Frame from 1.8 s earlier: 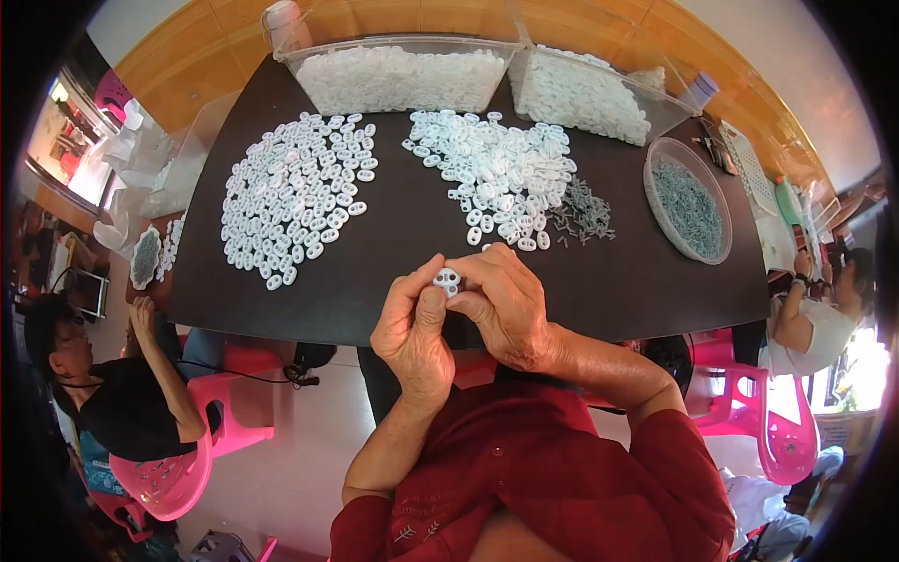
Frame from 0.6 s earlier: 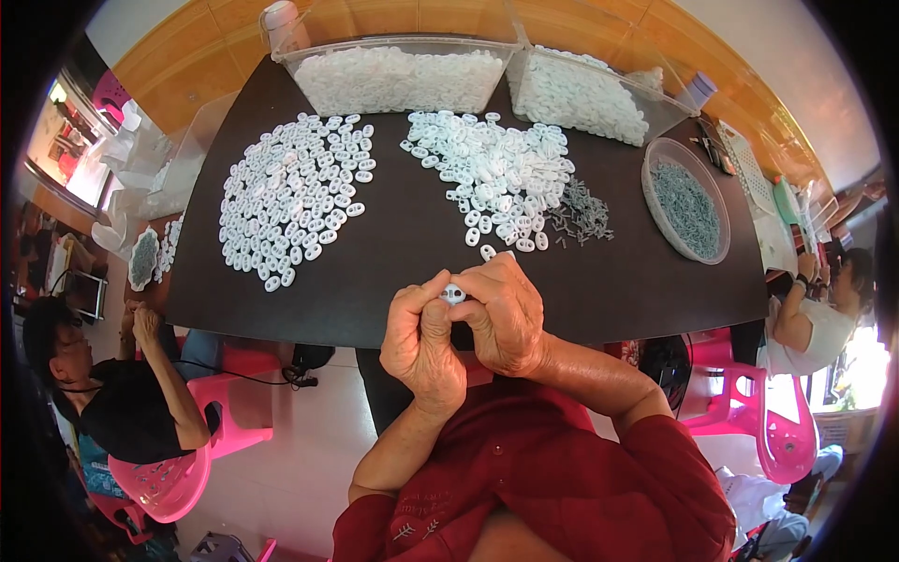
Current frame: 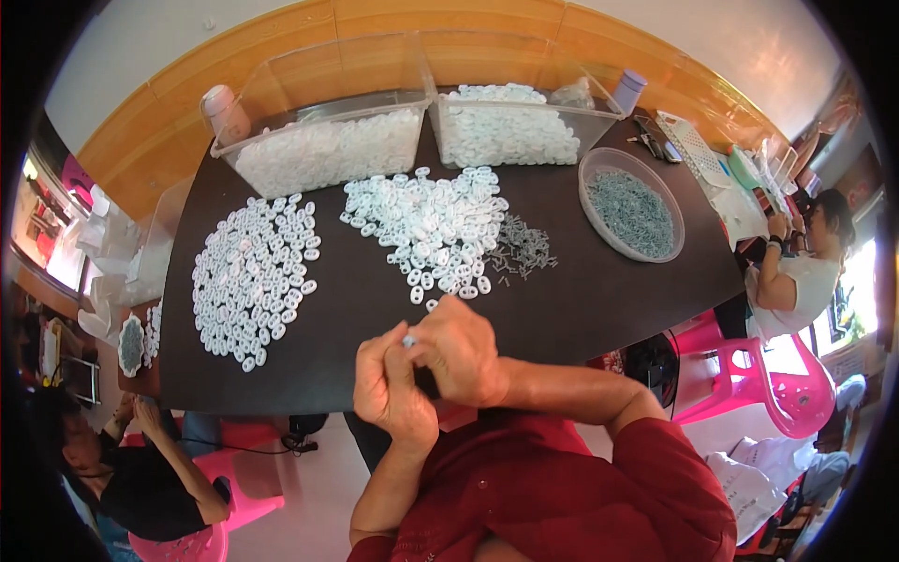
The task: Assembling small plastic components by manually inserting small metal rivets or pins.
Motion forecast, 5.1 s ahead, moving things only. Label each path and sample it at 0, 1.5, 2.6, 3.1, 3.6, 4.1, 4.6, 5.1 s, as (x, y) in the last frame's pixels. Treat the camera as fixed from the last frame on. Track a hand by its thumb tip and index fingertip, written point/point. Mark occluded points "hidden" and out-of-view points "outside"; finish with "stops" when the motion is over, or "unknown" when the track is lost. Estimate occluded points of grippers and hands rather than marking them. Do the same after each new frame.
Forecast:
left hand: (396, 343)/(401, 329) (462, 334)/(466, 322) (451, 343)/(448, 338) (436, 343)/(438, 341) stops
right hand: (413, 342)/(415, 334) (513, 281)/(513, 275) (458, 336)/(454, 341) (519, 284)/(521, 275) (511, 275)/(515, 276) (458, 342)/(454, 332) stops

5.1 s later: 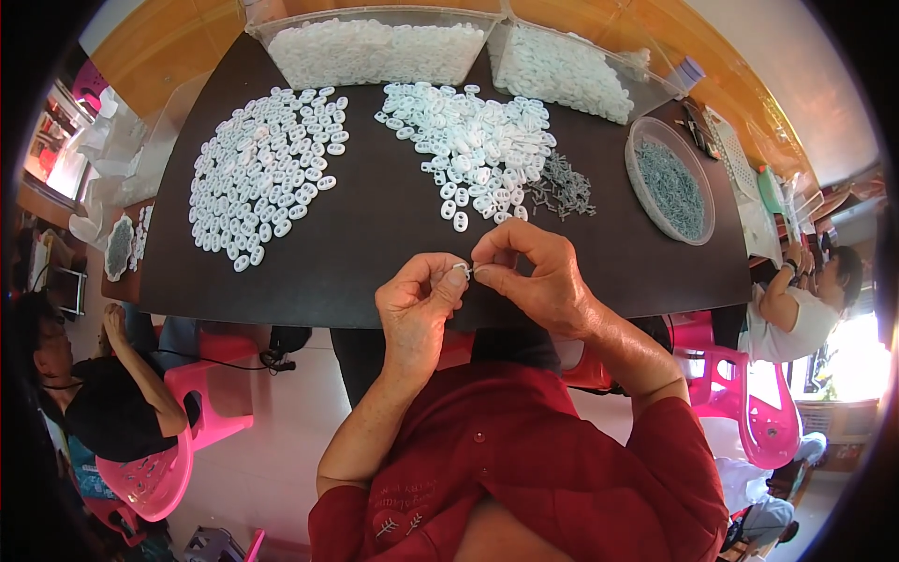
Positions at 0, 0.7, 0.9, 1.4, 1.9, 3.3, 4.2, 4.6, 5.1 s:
white oval plastic base piece: (462, 268) (458, 271) (453, 266) (450, 268) (425, 254) (423, 252) (431, 259) (436, 259) (445, 263)
small grey pin: (472, 270) (467, 270) (463, 267) (450, 260) (436, 252) (433, 249) (440, 256) hidden hidden
white oval two-hole plastic cap: (461, 222) (461, 222) (461, 222) (461, 222) (461, 222) (455, 232) (447, 248) stops
left hand: (462, 268)/(462, 265) (462, 272)/(464, 273) (454, 266)/(457, 267) (451, 269)/(457, 270) (423, 256)/(427, 251) (422, 252)/(420, 242) (429, 261)/(427, 252) (436, 260)/(431, 251) (441, 261)/(438, 231)
right hand: (482, 273)/(483, 260) (473, 275)/(474, 262) (473, 270)/(471, 256) (465, 267)/(468, 264) (474, 222)/(482, 217) (457, 235)/(453, 226) (453, 241)/(443, 236) stops

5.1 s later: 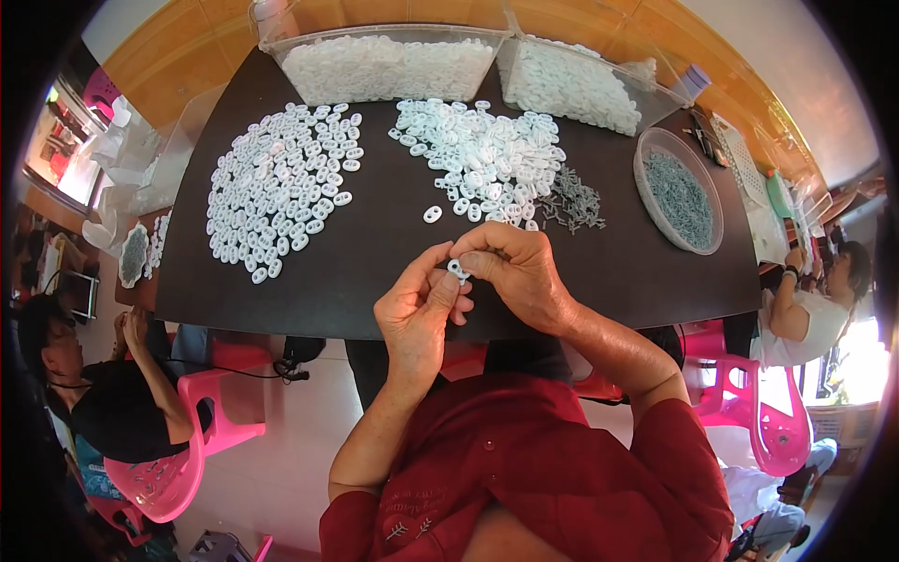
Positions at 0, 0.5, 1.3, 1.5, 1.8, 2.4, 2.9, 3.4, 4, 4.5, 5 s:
left hand: (455, 275)/(452, 246) (459, 276)/(454, 247) (448, 279)/(447, 254) (447, 276)/(446, 250) (453, 285)/(447, 255) (440, 290)/(444, 270) (437, 286)/(441, 264) (433, 289)/(443, 273) (403, 224)/(407, 209) (431, 184)/(431, 174) (427, 187)/(421, 179)
right hand: (464, 260)/(458, 257) (466, 257)/(462, 255) (465, 287)/(463, 257) (465, 282)/(466, 254) (460, 290)/(470, 256) (453, 295)/(464, 268) (453, 296)/(464, 264) (452, 291)/(460, 271) (597, 81)/(600, 72) (610, 56)/(612, 47) (555, 222)/(554, 213)

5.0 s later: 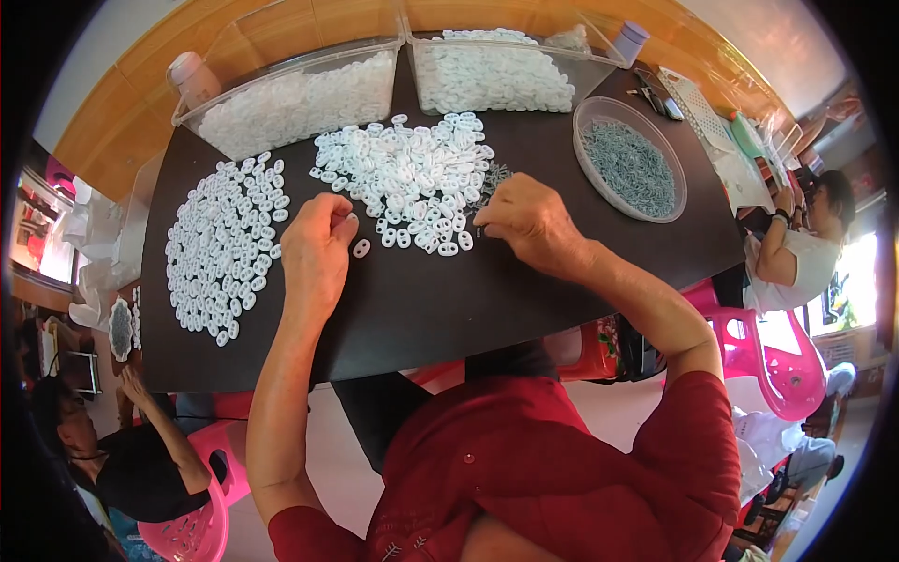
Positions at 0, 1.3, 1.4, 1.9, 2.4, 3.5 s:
white oval plastic base piece: hidden (389, 296) (389, 297) (390, 299) (386, 303) (346, 289)
small grey pin: hidden (399, 298) (399, 299) (399, 301) hidden (356, 286)
left hand: (353, 222)/(346, 215) (389, 295)/(393, 293) (390, 297)/(393, 294) (391, 299)/(394, 294) (388, 303)/(390, 297) (345, 291)/(345, 275)
right hand: (492, 226)/(487, 218) (413, 297)/(405, 286) (412, 297)/(406, 286) (411, 300)/(405, 290) (395, 304)/(397, 294) (372, 258)/(362, 255)

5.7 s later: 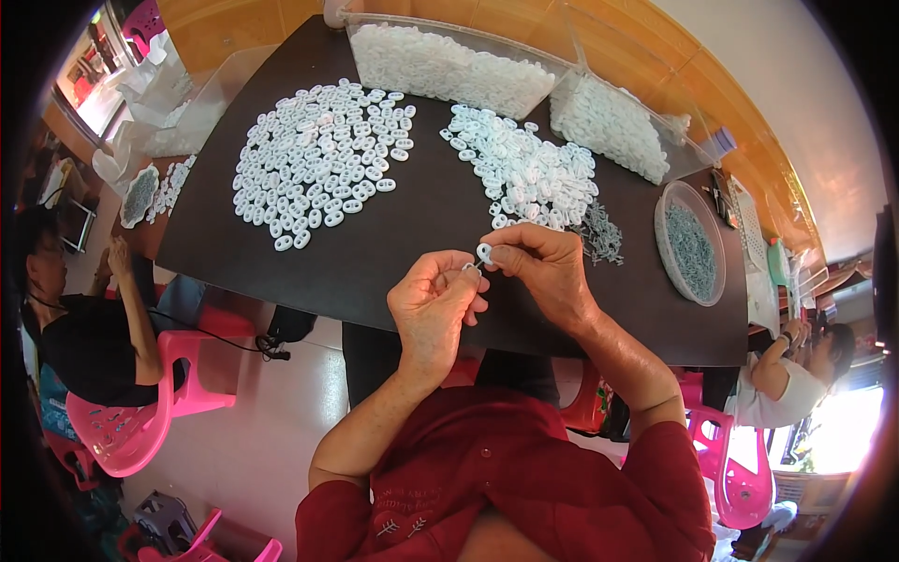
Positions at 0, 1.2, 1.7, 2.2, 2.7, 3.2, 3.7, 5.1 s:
white oval plastic base piece: (469, 268) (473, 271) (474, 269) (481, 271) (478, 271) (477, 282) (473, 285) (480, 299)
white oval two-hole plastic cap: (485, 253) (475, 262) (476, 257) (484, 262) (480, 261) (481, 273) (476, 278) (485, 294)
left hand: (470, 268)/(473, 261) (473, 271)/(469, 246) (467, 260)/(466, 241) (471, 261)/(473, 246) (470, 269)/(470, 250) (464, 284)/(465, 260) (461, 290)/(460, 266) (462, 303)/(467, 285)
right hand: (493, 253)/(486, 243) (490, 261)/(479, 251) (485, 283)/(480, 251) (489, 277)/(488, 251) (485, 283)/(485, 251) (482, 288)/(491, 263) (483, 286)/(490, 263) (476, 303)/(489, 281)

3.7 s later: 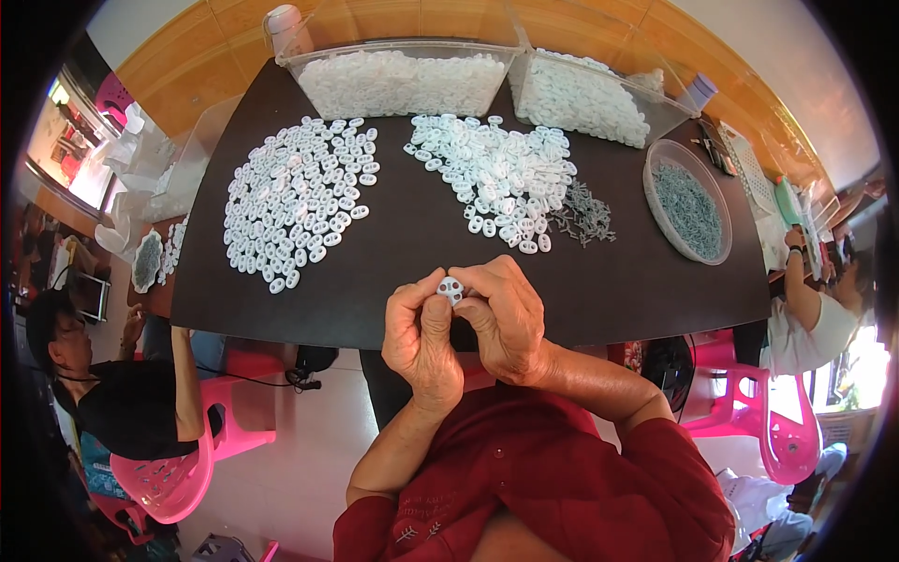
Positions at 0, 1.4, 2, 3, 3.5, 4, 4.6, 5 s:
white oval plastic base piece: (451, 295) (457, 307) (463, 279) hidden hidden hidden hidden hidden
white oval two-hole plastic cap: (449, 288) (457, 303) (463, 276) hidden hidden hidden hidden hidden
left hand: (439, 302)/(436, 278) (440, 315)/(443, 296) (445, 284)/(448, 264) (466, 208)/(452, 205) (450, 201)/(442, 200) (462, 244)/(462, 237) (466, 254)/(468, 254) (460, 257)/(467, 259)
right hand: (463, 294)/(461, 271) (453, 312)/(461, 289) (477, 273)/(482, 266) (602, 134)/(605, 125) (577, 233)/(577, 226) (550, 225)/(557, 228) (535, 241)/(537, 235) (499, 265)/(493, 258)

